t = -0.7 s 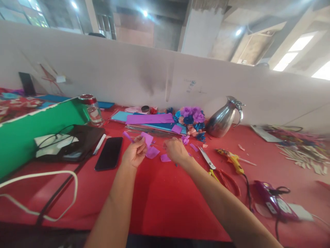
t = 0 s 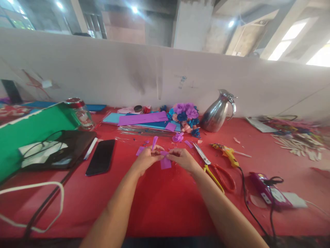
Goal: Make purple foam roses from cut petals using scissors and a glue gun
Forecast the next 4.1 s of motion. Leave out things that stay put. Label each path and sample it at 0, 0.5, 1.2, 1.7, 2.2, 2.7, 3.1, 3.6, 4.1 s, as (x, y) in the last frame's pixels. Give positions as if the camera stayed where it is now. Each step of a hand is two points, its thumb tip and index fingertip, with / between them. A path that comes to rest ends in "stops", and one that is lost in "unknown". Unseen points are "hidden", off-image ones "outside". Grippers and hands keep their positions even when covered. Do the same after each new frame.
purple foam rosebud on wire stem: (154, 143) (164, 138) (172, 142) stops
purple foam petal: (164, 154) (179, 145) (177, 144) (175, 145) (175, 145) (174, 145) (174, 144) (173, 143) (171, 143)
left hand: (166, 157)/(164, 151) (165, 146)/(166, 149) (172, 151)/(169, 151) (174, 153)/(170, 153) (173, 152)/(171, 152) (174, 153)/(171, 152) (173, 153)/(170, 152) (172, 151)/(169, 150) (171, 152)/(169, 149)
right hand: (166, 156)/(166, 158) (182, 141)/(182, 144) (181, 142)/(181, 143) (178, 144)/(177, 145) (178, 144)/(178, 145) (178, 144)/(177, 146) (180, 144)/(179, 144) (174, 148)/(173, 149) (171, 150)/(170, 149)

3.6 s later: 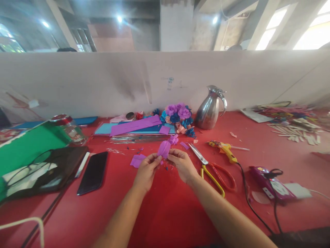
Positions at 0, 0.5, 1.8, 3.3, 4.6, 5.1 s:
purple foam petal: (164, 149) (163, 149) (165, 147) (167, 149) (162, 146) (158, 147)
right hand: (165, 155)/(165, 156) (163, 157)/(162, 155) (164, 155)/(163, 156) (165, 155)/(165, 156) (161, 154)/(160, 153) (222, 151)/(222, 151)

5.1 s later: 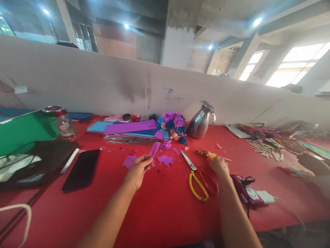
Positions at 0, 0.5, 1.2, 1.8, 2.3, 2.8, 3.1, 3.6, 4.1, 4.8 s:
purple foam rosebud on wire stem: (155, 149) (166, 183) (166, 184) (166, 184) (166, 184) (158, 148) (163, 142) (162, 145) (161, 146) (160, 147)
purple foam petal: (155, 149) (167, 183) (167, 184) (167, 184) (167, 184) (159, 147) (163, 141) (163, 145) (161, 146) hidden
yellow hot glue gun: (210, 156) (208, 153) (182, 170) (179, 171) (181, 169) (210, 152) (214, 153) stops
left hand: (155, 159)/(153, 158) (156, 181)/(158, 183) (154, 181)/(156, 183) (155, 182)/(158, 184) (155, 182)/(157, 184) (151, 156)/(151, 158) (157, 151)/(155, 153) (161, 153)/(159, 155) (161, 154)/(161, 155) (164, 156)/(164, 153)
right hand: (211, 159)/(211, 159) (205, 160)/(203, 159) (184, 179)/(183, 171) (182, 180)/(184, 177) (185, 178)/(186, 173) (206, 150)/(209, 153) (157, 153)/(155, 154) (162, 154)/(161, 161) (160, 157)/(159, 162) (162, 158)/(159, 164)

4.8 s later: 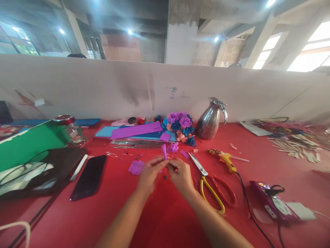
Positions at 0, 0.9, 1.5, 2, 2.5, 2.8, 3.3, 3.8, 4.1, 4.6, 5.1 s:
purple foam rosebud on wire stem: (164, 152) (166, 158) (161, 153) (162, 150) (161, 150) (163, 150) (157, 145) (158, 145) (157, 145) (159, 144) (159, 146)
yellow hot glue gun: (225, 158) (225, 158) (225, 158) (225, 158) (225, 158) (225, 158) (225, 158) (222, 153) (198, 145) (184, 152) (180, 155)
left hand: (169, 162)/(169, 158) (167, 162)/(167, 161) (166, 160)/(165, 160) (163, 157)/(165, 155) (166, 160)/(165, 158) (169, 161)/(168, 159) (159, 156)/(157, 155) (158, 157)/(157, 155) (157, 157)/(154, 156) (159, 158)/(157, 157) (159, 158)/(157, 158)
right hand: (167, 163)/(164, 170) (165, 164)/(161, 168) (173, 159)/(169, 158) (165, 164)/(161, 164) (165, 164)/(161, 165) (167, 165)/(161, 165) (206, 151)/(204, 147) (219, 156)/(220, 160) (195, 153)/(196, 149) (181, 156)/(182, 156) (179, 161)/(180, 158)

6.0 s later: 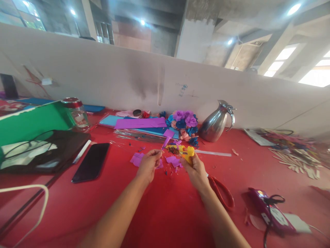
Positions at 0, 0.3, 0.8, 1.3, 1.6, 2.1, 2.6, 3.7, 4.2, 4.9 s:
purple foam rosebud on wire stem: (166, 142) (166, 142) (167, 142) (167, 142) (166, 142) (166, 140) (175, 144) (174, 142) (169, 144) (168, 145)
yellow hot glue gun: (186, 152) (186, 152) (187, 152) (187, 152) (201, 147) (217, 153) (223, 161) stops
left hand: (165, 153)/(162, 154) (164, 153)/(161, 154) (165, 153)/(162, 154) (165, 153)/(163, 154) (164, 152)/(162, 153) (161, 149)/(162, 151) (170, 154)/(171, 154) (171, 157)/(167, 155) (168, 154)/(167, 151) (170, 155)/(169, 153)
right hand: (181, 159)/(182, 155) (182, 159)/(182, 155) (183, 159)/(182, 155) (183, 159)/(183, 155) (195, 151)/(195, 150) (209, 150)/(211, 149) (171, 152)/(171, 154) (170, 154)/(167, 155) (167, 156)/(164, 157) (168, 157)/(164, 157)

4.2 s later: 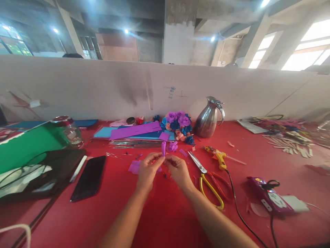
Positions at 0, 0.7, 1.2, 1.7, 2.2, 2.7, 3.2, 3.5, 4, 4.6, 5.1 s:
purple foam rosebud on wire stem: (163, 148) (163, 149) (164, 151) (164, 152) (164, 149) (131, 140) (136, 140) (140, 139) (128, 141) (126, 141) (116, 143)
left hand: (164, 158)/(162, 155) (166, 158)/(165, 157) (167, 159)/(165, 157) (166, 159)/(165, 159) (166, 158)/(164, 156) (139, 147)/(136, 147) (145, 147)/(143, 151) (145, 147)/(144, 150) (137, 147)/(139, 148) (133, 146)/(137, 147) (122, 148)/(128, 148)
right hand: (163, 160)/(160, 161) (164, 161)/(161, 161) (166, 162)/(162, 161) (165, 162)/(162, 163) (164, 161)/(159, 160) (189, 147)/(186, 145) (164, 168)/(161, 167) (162, 172)/(161, 174) (169, 163)/(165, 160) (172, 164)/(168, 163) (163, 169)/(158, 168)

